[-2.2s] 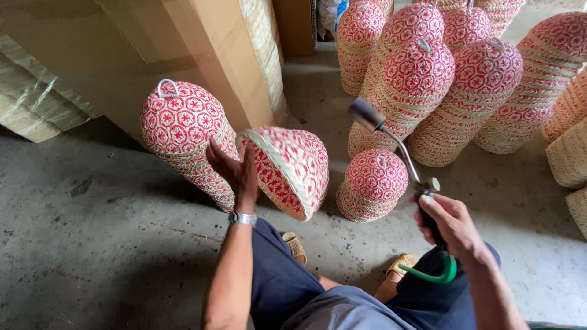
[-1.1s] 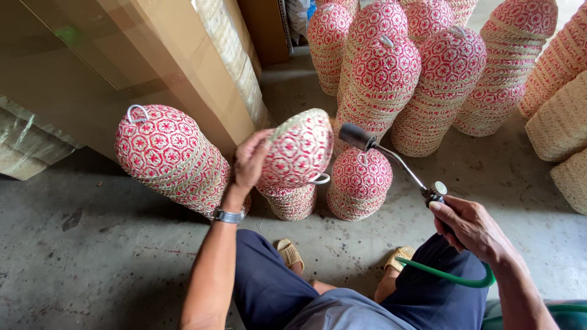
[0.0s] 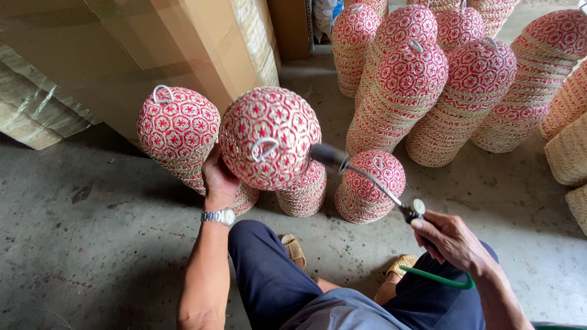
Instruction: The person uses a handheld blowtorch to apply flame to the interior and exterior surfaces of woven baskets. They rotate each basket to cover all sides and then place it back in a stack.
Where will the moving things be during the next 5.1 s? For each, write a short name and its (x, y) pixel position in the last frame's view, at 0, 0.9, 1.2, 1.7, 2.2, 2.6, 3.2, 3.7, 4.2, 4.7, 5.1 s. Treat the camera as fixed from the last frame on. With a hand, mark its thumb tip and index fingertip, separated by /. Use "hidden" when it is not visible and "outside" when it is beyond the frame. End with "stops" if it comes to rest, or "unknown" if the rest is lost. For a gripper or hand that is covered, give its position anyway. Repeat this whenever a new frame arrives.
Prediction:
blowtorch with green hose: (400, 204) (396, 202) (403, 189) (382, 188) (381, 210) (402, 202) (411, 190) (409, 166) (416, 173) (418, 174) (425, 172)
red-patterned woven dome basket: (270, 138) (265, 130) (268, 138) (290, 138) (279, 125) (277, 124) (274, 134) (288, 157) (287, 140) (285, 124) (275, 129)
left hand: (217, 144)/(229, 133) (214, 136)/(220, 132) (232, 140)/(237, 141) (262, 148)/(268, 146) (245, 145)/(251, 133) (236, 148)/(240, 135) (228, 141)/(230, 136) (248, 147)/(255, 144) (256, 153)/(262, 145) (249, 146)/(254, 135) (242, 151)/(242, 141)
right hand: (415, 220)/(423, 242) (412, 214)/(422, 235) (415, 199)/(424, 221) (396, 202)/(405, 214) (397, 222)/(406, 235) (416, 216)/(423, 238) (422, 204)/(431, 228) (425, 181)/(435, 202) (424, 191)/(432, 214) (428, 191)/(435, 211) (430, 190)/(426, 204)

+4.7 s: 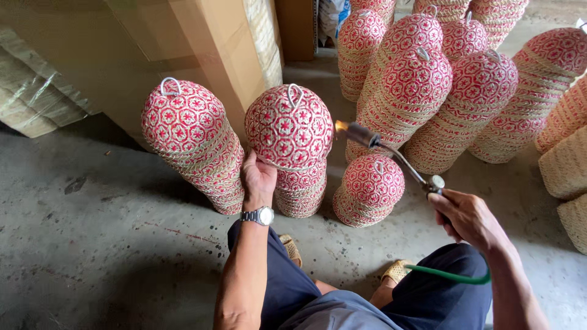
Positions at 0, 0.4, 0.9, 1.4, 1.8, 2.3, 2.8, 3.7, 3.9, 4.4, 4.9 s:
blowtorch with green hose: (421, 181) (427, 179) (413, 194) (400, 194) (419, 194) (470, 202) (465, 204) (470, 200) (442, 187) (402, 223) (405, 232)
red-patterned woven dome basket: (289, 126) (278, 131) (295, 157) (298, 153) (300, 158) stops
red-patterned woven dome basket: (374, 181) (374, 181) (374, 181) (374, 181) (374, 181) (374, 181) (376, 186) (374, 181) (365, 189) (378, 248) (376, 249)
red-patterned woven dome basket: hidden hidden hidden hidden hidden hidden hidden (418, 188) (409, 195) (413, 228) (409, 227)
left hand: (252, 147)/(257, 136) (244, 152)/(243, 142) (264, 172)/(266, 165) (295, 158)/(268, 145) (305, 167)/(277, 140) (359, 198)/(352, 187) (377, 177)/(369, 176) (332, 163)/(337, 165) (321, 176)/(326, 178) (393, 242)/(382, 212) (387, 239)/(390, 226)
right hand: (431, 198)/(436, 218) (432, 197)/(428, 211) (418, 211)/(416, 227) (406, 210)/(405, 226) (423, 209)/(418, 223) (462, 221)/(454, 212) (458, 221)/(449, 213) (446, 215)/(440, 212) (426, 205)/(419, 206) (387, 245)/(390, 246) (389, 256)/(393, 256)

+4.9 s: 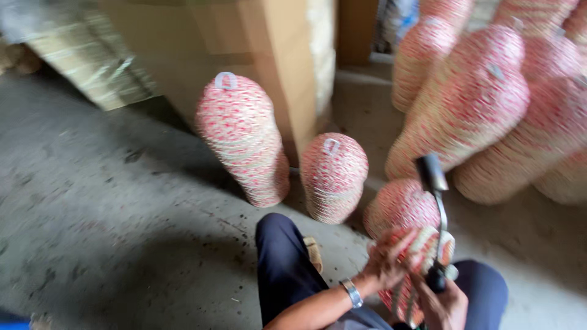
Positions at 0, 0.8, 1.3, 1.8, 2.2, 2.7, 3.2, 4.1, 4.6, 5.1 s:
blowtorch with green hose: (438, 257) (444, 262) (463, 280) (477, 247) (484, 240) (476, 248) (473, 240) (498, 208) (455, 188) hidden
red-patterned woven dome basket: (404, 268) (418, 268) (402, 265) (373, 266) (367, 227) (353, 123) (351, 123) (363, 141) (376, 147) (369, 170)
red-patterned woven dome basket: (445, 252) (460, 264) (447, 262) (460, 251) (416, 277) stops
left hand: (418, 260)/(423, 246) (430, 259)/(432, 232) (410, 238)/(407, 216) (340, 252)/(340, 235) (331, 243)/(336, 233) (324, 168)/(315, 159) (328, 171)/(318, 162) (321, 156)/(312, 161) (344, 166)/(330, 155) (362, 182)/(353, 167)
right hand: (416, 278)/(420, 278) (422, 280)/(426, 286) (432, 289)/(434, 301) (451, 265)/(457, 275) (471, 261)/(470, 265) (485, 282)/(484, 281) (479, 270)/(479, 265) (504, 240)/(500, 249) (442, 214)/(443, 223) (277, 228)/(281, 229)

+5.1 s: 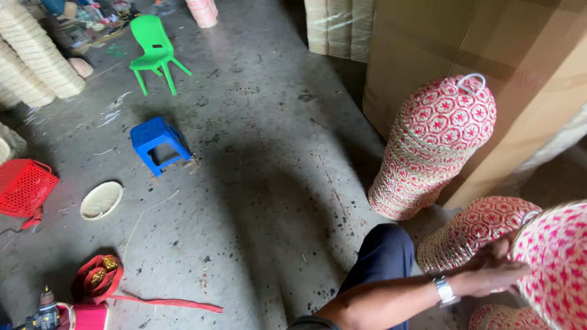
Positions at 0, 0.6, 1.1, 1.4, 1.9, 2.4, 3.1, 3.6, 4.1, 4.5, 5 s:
red-patterned woven dome basket: (556, 266) (567, 307) outside outside outside (569, 254) (560, 214) (557, 203) outside (578, 303) (547, 276)
left hand: (532, 269)/(530, 246) (523, 305)/(513, 264) (504, 315)/(496, 310) (508, 253)/(509, 243) (516, 251)/(519, 231) (502, 248)/(485, 218) (491, 214)/(482, 191) (493, 217)/(468, 193) (522, 266)/(519, 249) (515, 296)/(522, 283) (489, 263)/(497, 260)
right hand: (416, 236)/(416, 240) (431, 254)/(431, 252) (498, 282)/(499, 278) outside outside outside outside outside outside outside outside

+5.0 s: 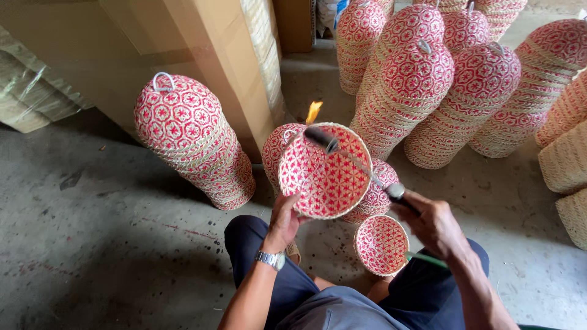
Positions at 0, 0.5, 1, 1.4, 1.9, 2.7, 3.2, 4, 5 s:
blowtorch with green hose: (382, 186) (374, 198) (381, 196) (359, 197) (402, 197) (385, 182) (414, 166) (425, 178) (404, 206)
red-patterned woven dome basket: (325, 171) (306, 146) (287, 137) (301, 143) (289, 132) (313, 154) (337, 190) (311, 169) (268, 136)
left hand: (298, 195)/(302, 185) (290, 181)/(282, 166) (281, 176)/(276, 165) (290, 181)/(274, 167) (267, 161)/(259, 152) (275, 151)/(277, 151) (287, 163)/(299, 165) (288, 176)/(290, 175) (217, 154)/(228, 139)
right hand: (393, 207)/(395, 191) (380, 220)/(384, 206) (387, 219)/(391, 205) (375, 216)/(379, 207) (412, 216)/(412, 222) (395, 200)/(394, 195) (395, 195)/(408, 197) (434, 196)/(430, 211) (422, 220)/(424, 242)

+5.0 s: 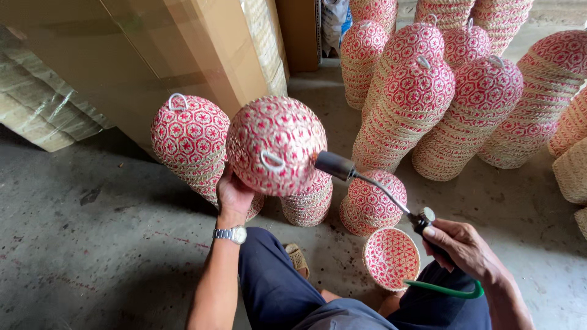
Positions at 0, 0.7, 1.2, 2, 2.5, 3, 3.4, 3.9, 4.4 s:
blowtorch with green hose: (407, 212) (413, 201) (398, 179) (407, 199) (387, 202) (426, 193) (397, 191) (442, 186) (439, 200)
red-patterned woven dome basket: (276, 146) (276, 149) (285, 150) (278, 154) (275, 143) (285, 142) (298, 141) (286, 131) (300, 159)
left hand: (228, 162)/(239, 149) (226, 156)/(233, 146) (253, 153)/(259, 161) (241, 159)/(246, 155) (247, 157)/(255, 148) (239, 156)/(244, 146) (259, 147)/(267, 143) (254, 153)/(255, 144) (271, 173)/(273, 168)
right hand: (425, 225)/(428, 247) (427, 214)/(429, 235) (412, 198)/(420, 213) (417, 210)/(424, 229) (400, 214)/(412, 229) (440, 203)/(446, 225) (416, 203)/(429, 219) (450, 205)/(443, 215) (446, 217)/(442, 231)

